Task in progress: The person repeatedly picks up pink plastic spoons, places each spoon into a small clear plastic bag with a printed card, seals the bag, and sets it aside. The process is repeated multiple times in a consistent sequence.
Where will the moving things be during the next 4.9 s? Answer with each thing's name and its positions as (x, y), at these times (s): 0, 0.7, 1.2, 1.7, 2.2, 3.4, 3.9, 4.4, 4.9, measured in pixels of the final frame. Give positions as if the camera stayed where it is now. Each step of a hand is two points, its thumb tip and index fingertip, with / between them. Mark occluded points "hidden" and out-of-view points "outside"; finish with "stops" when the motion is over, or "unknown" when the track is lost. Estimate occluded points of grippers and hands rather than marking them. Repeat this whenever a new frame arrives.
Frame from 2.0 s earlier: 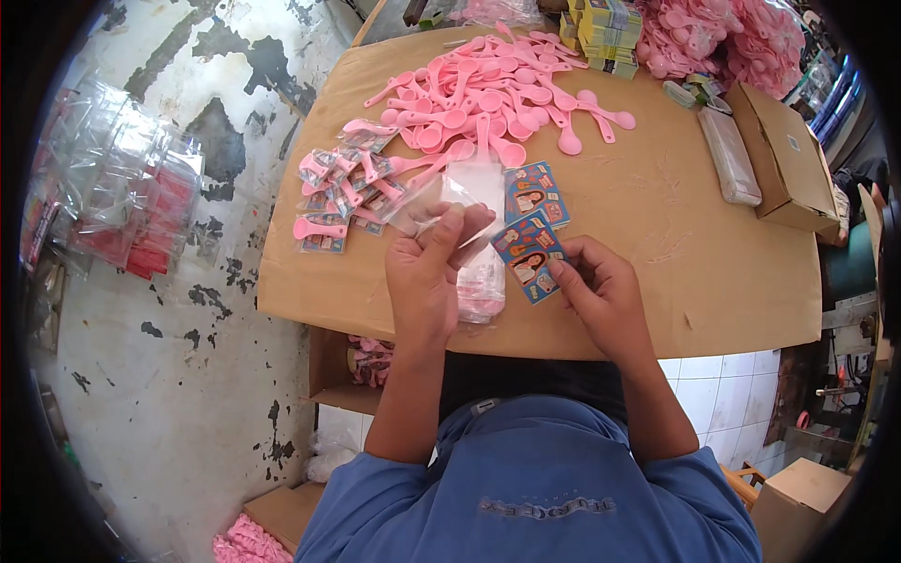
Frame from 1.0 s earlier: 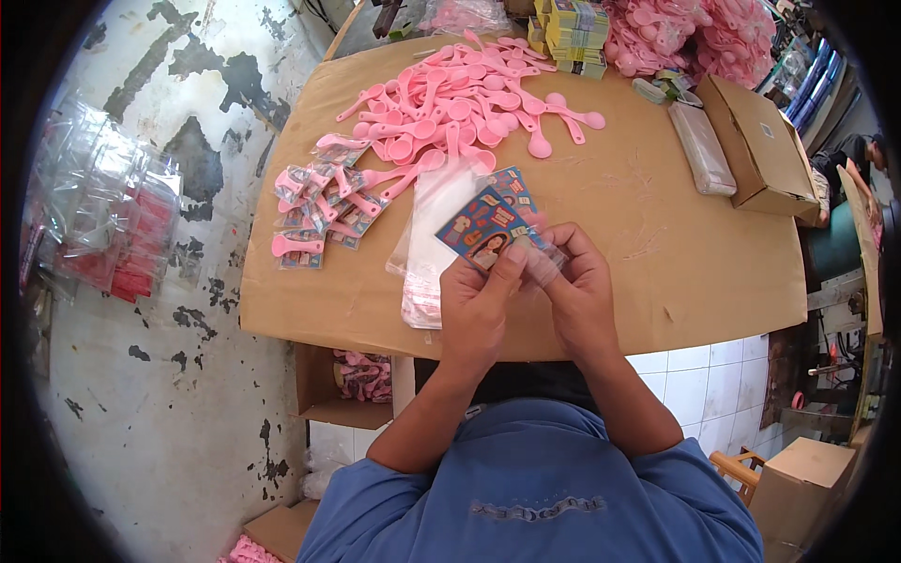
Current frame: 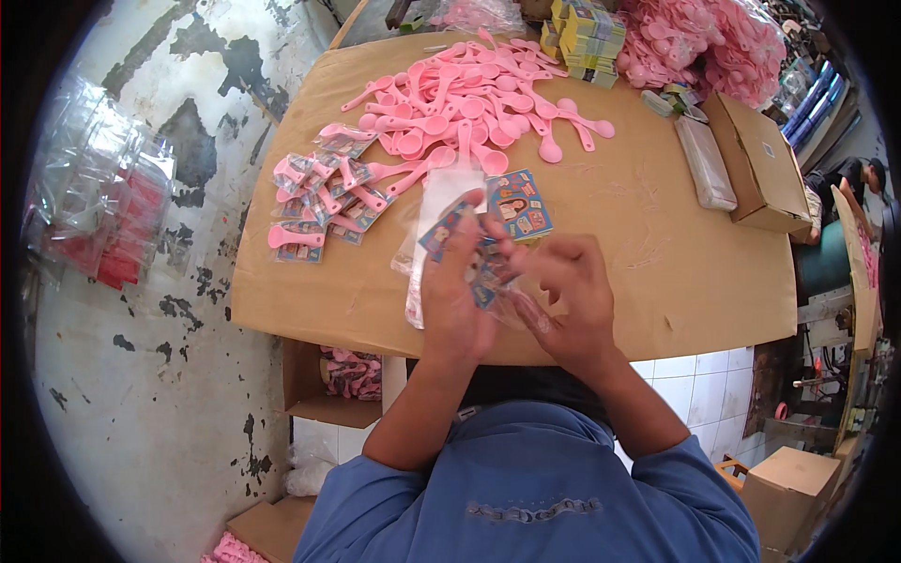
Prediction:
blue printed card with yellow back: (466, 253) (405, 260) (421, 248) (384, 240) (443, 245) (555, 264) (533, 295) (541, 297) (527, 285)
small clear plastic bag: (476, 263) (410, 261) (431, 254) (403, 243) (456, 250) (557, 254) (533, 280) (548, 276) (528, 273)
pink plastic spoon: (590, 124) (563, 111) (558, 113) (581, 236) (483, 262) (536, 309) (524, 339) (526, 331) (527, 322)
left hand: (464, 220)/(477, 191) (369, 223)/(389, 203) (388, 210)/(412, 188) (324, 225)/(352, 187) (393, 223)/(433, 182) (482, 222)/(503, 188) (547, 267)/(536, 212) (548, 288)/(543, 223) (537, 258)/(535, 244)
right hand: (521, 276)/(536, 259) (569, 119)/(560, 102) (565, 119)/(563, 114) (625, 213)/(633, 215) (542, 290)/(541, 276) (569, 266)/(575, 220) (584, 236)/(598, 205) (580, 230)/(584, 215) (613, 250)/(604, 244)

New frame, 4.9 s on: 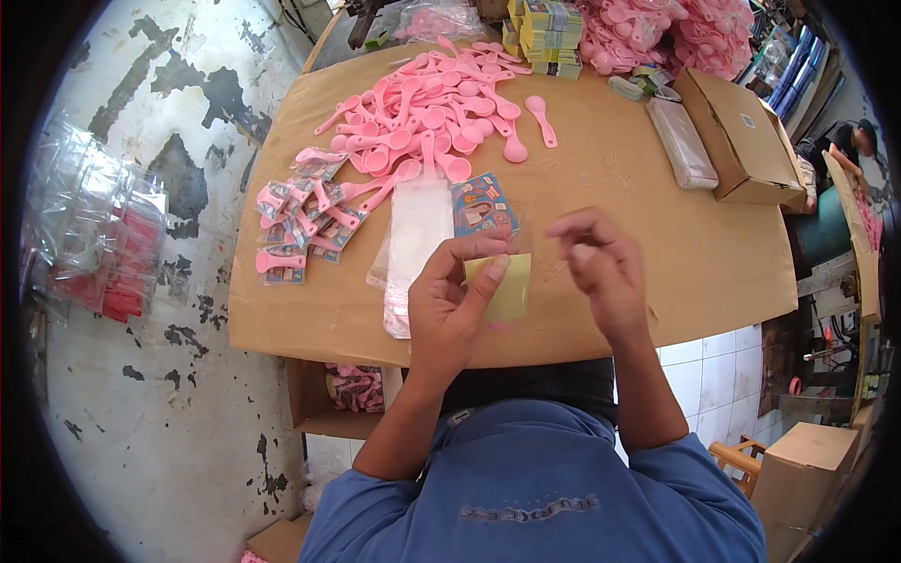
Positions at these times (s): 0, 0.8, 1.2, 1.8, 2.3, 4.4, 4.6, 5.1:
blue printed card with yellow back: (500, 287) (520, 311) (512, 292) (283, 208) stops
small clear plastic bag: (500, 274) (520, 315) (512, 292) (283, 208) stops
pink plastic spoon: (498, 324) (521, 358) (515, 278) (283, 207) stops
blue printed card with yellow back: (483, 205) (483, 205) (483, 205) (483, 205) (514, 171) (456, 231) (454, 261) (419, 268)
small clear plastic bag: hidden hidden hidden (423, 255) (420, 254) (439, 226) (445, 254) (433, 270)
left hand: (498, 260)/(498, 246) (477, 283)/(480, 273) (496, 301)/(499, 253) (389, 234)/(372, 220) (392, 225)/(382, 234) (469, 241)/(463, 216) (445, 233)/(421, 183) (409, 234)/(412, 195)
right hand: (580, 243)/(569, 239) (552, 276)/(545, 278) (557, 277)/(559, 240) (513, 220)/(531, 211) (532, 178)/(543, 180) (495, 245)/(491, 236) (493, 263)/(487, 260) (482, 283)/(492, 269)

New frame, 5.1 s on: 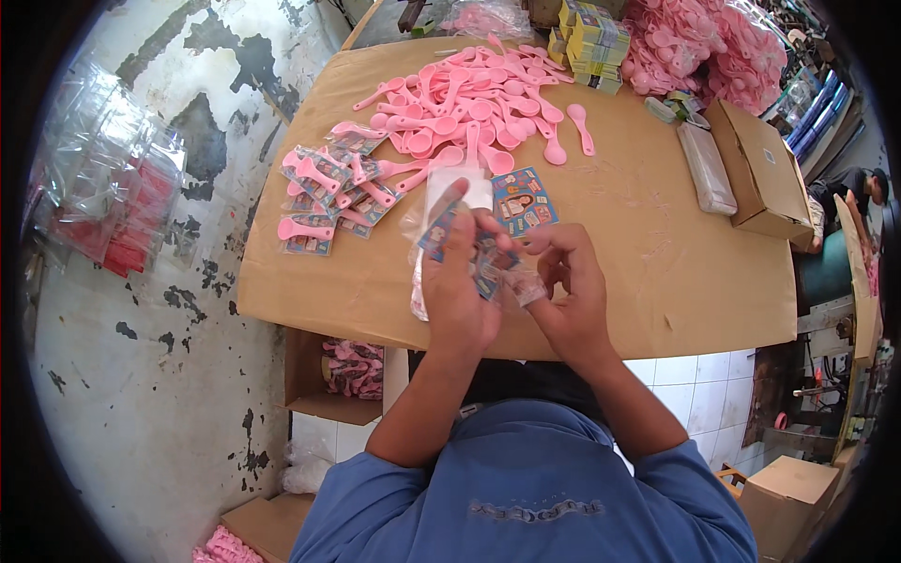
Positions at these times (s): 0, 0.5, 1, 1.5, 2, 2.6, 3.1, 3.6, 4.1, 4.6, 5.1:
blue printed card with yellow back: (465, 251) (409, 257) (378, 235) (449, 243) (460, 239) (549, 266) (535, 299) (546, 304) (534, 274) (553, 282) (539, 280)
small clear plastic bag: (473, 256) (414, 260) (394, 237) (463, 250) (474, 256) (550, 242) (538, 277) (552, 285) (535, 264) (552, 281) (539, 280)
pink plastic spoon: (581, 127) (582, 124) (539, 232) (466, 247) (449, 228) (556, 221) hidden hidden hidden (551, 320) (448, 241)
left hand: (456, 217)/(458, 181) (371, 226)/(389, 210) (329, 214)/(349, 188) (395, 213)/(422, 184) (434, 202)/(461, 178) (499, 225)/(515, 191) (540, 272)/(524, 210) (552, 285)/(541, 226) (529, 249)/(533, 232) (511, 258)/(518, 248) (516, 270)/(510, 243)
right hand: (519, 275)/(531, 262) (577, 130)/(592, 125) (573, 238)/(562, 233) (519, 274)/(512, 262) (552, 310)/(536, 291) (561, 257)/(564, 196) (561, 222)/(567, 197) (604, 199)/(610, 190) (578, 248)/(570, 234) (577, 251)/(571, 248) (567, 262)/(572, 234)

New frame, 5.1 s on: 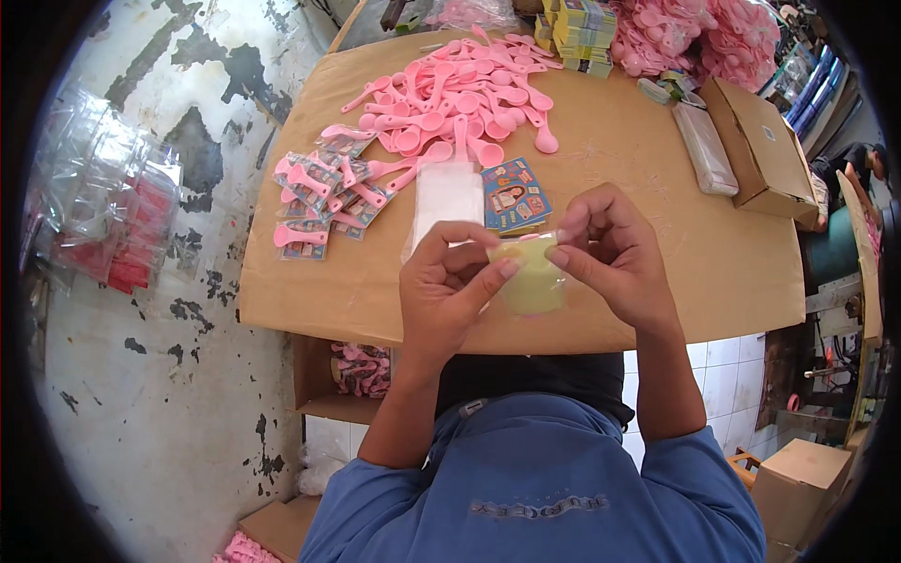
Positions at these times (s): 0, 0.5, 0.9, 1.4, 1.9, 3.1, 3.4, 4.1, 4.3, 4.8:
blue printed card with yellow back: (529, 273) (336, 177) (311, 184) stops
small clear plastic bag: (529, 273) (336, 177) (311, 184) stops
pink plastic spoon: (430, 239) (336, 177) (311, 184) stops
blue printed card with yellow back: (515, 194) (515, 194) (512, 195) (569, 159) (502, 240) (512, 251) (483, 222) (483, 270) (470, 260) (428, 255)
small clear plastic bag: hidden (450, 240) (447, 240) (401, 214) (404, 197) (460, 221) (473, 217) (477, 266) (476, 262) (427, 255)
left hand: (506, 265)/(498, 237) (347, 211)/(347, 165) (421, 217)/(406, 213) (382, 201)/(381, 207) (413, 206)/(408, 178) (474, 223)/(477, 192) (489, 234)/(488, 203) (451, 232)/(416, 165) (457, 229)/(438, 167) (397, 211)/(414, 187)
right hand: (557, 253)/(562, 224) (576, 212)/(579, 201) (526, 206)/(544, 200) (580, 175)/(580, 170) (522, 248)/(515, 246) (533, 254)/(525, 252) (523, 249)/(519, 246) (509, 276)/(510, 274) (502, 275)/(514, 276) (495, 289)/(487, 269)

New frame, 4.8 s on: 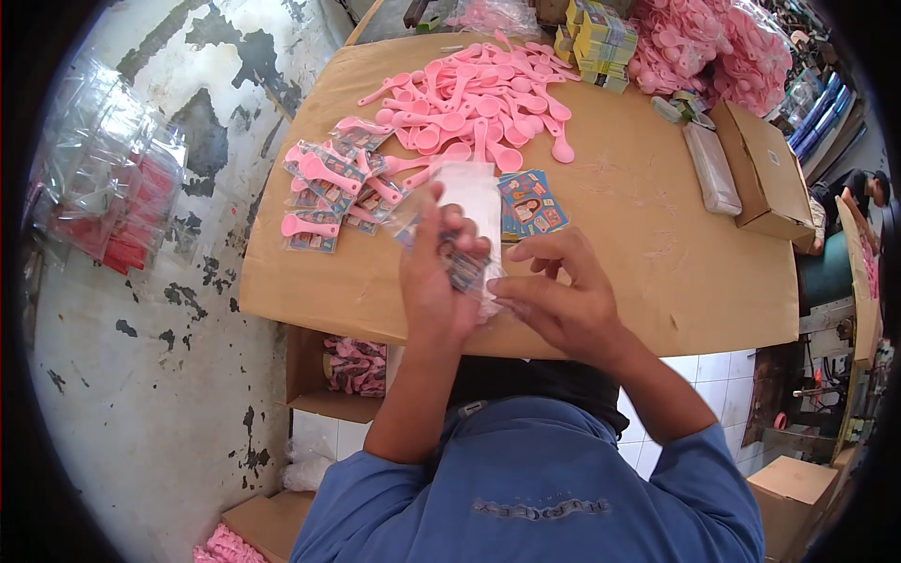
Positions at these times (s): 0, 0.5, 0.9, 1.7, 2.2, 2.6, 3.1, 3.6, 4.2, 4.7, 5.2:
blue printed card with yellow back: (448, 253) (398, 265) (395, 265) (379, 238) (468, 255) (492, 245) (552, 270) (552, 287) (555, 305) (551, 292) (560, 283)
small clear plastic bag: (445, 253) (403, 269) (399, 268) (394, 242) (483, 269) (507, 262) (572, 301) (558, 261) (562, 283) (552, 283) (560, 282)
pink plastic spoon: hidden hidden (544, 79) (497, 274) (459, 248) (479, 231) (553, 265) (547, 327) hidden hidden (556, 318)
left hand: (422, 207)/(438, 184) (360, 231)/(377, 209) (367, 228)/(385, 208) (317, 221)/(343, 184) (416, 224)/(454, 191) (471, 201)/(501, 177) (530, 220)/(556, 202) (562, 256)/(558, 216) (563, 283)/(559, 224) (564, 270)/(560, 241) (560, 259)/(561, 238)
right hand: (515, 292)/(511, 271) (567, 89)/(565, 76) (539, 89)/(544, 83) (543, 288)/(538, 276) (518, 295)/(526, 261) (554, 320)/(547, 300) (582, 290)/(570, 263) (601, 257)/(611, 212) (599, 236)/(606, 214) (699, 216)/(710, 210) (600, 258)/(592, 249)

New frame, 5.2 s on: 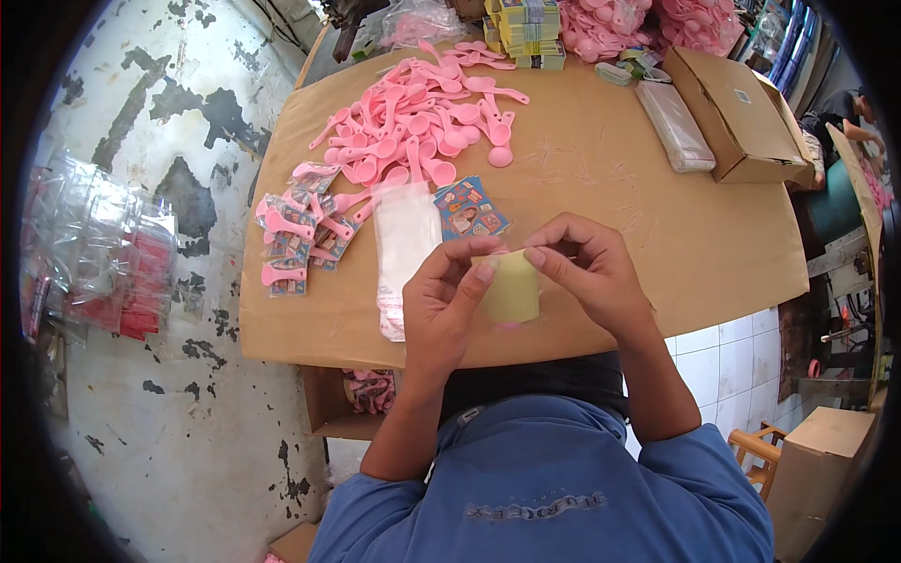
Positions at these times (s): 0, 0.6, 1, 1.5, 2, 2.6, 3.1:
blue printed card with yellow back: (508, 287) (521, 301) (505, 284) (292, 248) (289, 262) stops
small clear plastic bag: (508, 286) (521, 305) (505, 284) (292, 248) (289, 262) stops
pink plastic spoon: (508, 324) (522, 346) (401, 298) (291, 248) (289, 261) stops
blue printed card with yellow back: (470, 210) (470, 210) (470, 210) (470, 210) (469, 213) (536, 202) (563, 188)
small clear plastic bag: hidden hidden hidden (411, 262) (413, 262) (385, 246) (349, 233)
left hand: (491, 267)/(493, 244) (474, 283)/(475, 274) (495, 299)/(478, 241) (291, 271)/(280, 236) (398, 249)/(381, 262) (372, 243)/(369, 241) (349, 241)/(356, 232)
right hand: (536, 256)/(529, 249) (555, 263)/(555, 268) (530, 270)/(534, 224) (507, 230)/(519, 219) (484, 217)/(510, 220) (550, 198)/(557, 207) (569, 189)/(580, 195)

